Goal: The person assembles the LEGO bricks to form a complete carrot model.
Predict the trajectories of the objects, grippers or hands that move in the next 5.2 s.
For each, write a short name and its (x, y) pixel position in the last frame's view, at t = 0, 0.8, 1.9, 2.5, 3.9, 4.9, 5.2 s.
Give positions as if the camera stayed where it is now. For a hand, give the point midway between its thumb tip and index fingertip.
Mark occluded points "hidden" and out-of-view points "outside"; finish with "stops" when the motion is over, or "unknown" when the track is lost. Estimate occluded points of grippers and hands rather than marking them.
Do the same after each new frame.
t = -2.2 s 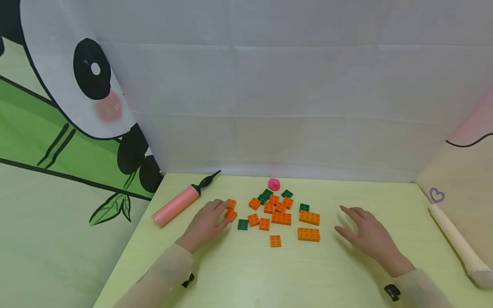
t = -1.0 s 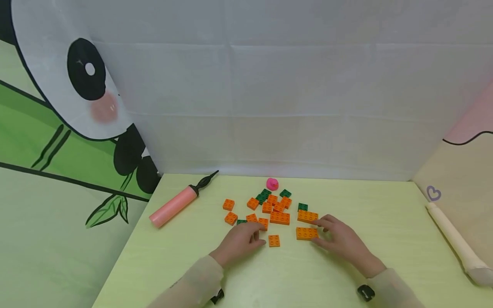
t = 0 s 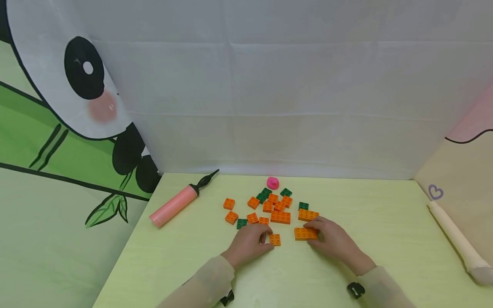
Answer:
long orange brick: (306, 234) (301, 234) (284, 237) (279, 236) stops
right hand: (298, 234) (293, 234) (277, 238) (273, 238) stops

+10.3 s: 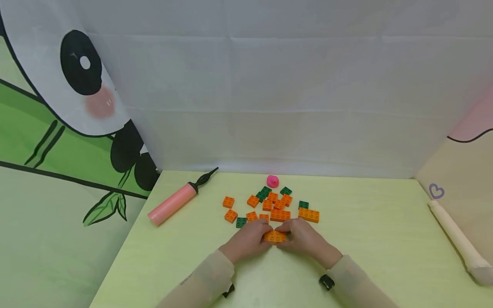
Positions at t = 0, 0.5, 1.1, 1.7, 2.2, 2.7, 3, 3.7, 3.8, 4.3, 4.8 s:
long orange brick: (309, 215) (309, 215) (309, 215) (309, 215) (310, 215) (309, 214) (309, 215) (307, 215) (306, 216) (294, 224) (289, 230)
right hand: (269, 238) (269, 238) (269, 236) (285, 220) (299, 213) (299, 214) (299, 214) (296, 215) (295, 216) (283, 225) (278, 229)

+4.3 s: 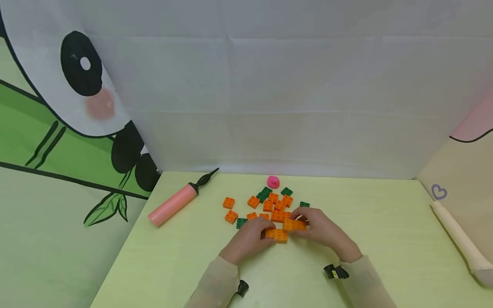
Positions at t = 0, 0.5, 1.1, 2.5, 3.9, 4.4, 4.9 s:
long orange brick: (294, 225) (290, 230) (288, 232) stops
left hand: (269, 233) (269, 233) (269, 233) (269, 234) (266, 222) (271, 213) (274, 216)
right hand: (284, 226) (278, 230) (276, 233) stops

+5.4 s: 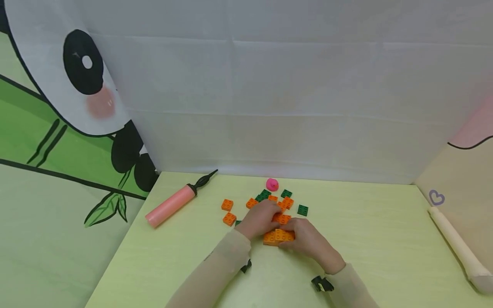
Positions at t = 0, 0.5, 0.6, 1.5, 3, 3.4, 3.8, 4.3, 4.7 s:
long dark orange brick: (281, 219) (274, 216) (271, 215) (264, 232) stops
left hand: (274, 218) (268, 215) (265, 215) (259, 231) (266, 233) (267, 233) (267, 233) (266, 233) (259, 218)

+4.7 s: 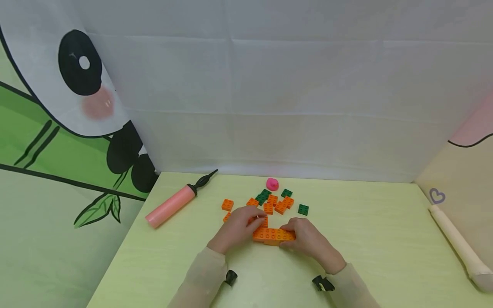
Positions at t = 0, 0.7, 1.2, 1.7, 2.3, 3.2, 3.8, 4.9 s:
left hand: (259, 219) (259, 220) (258, 221) (257, 215) (252, 224) (257, 232) (255, 233) (254, 224)

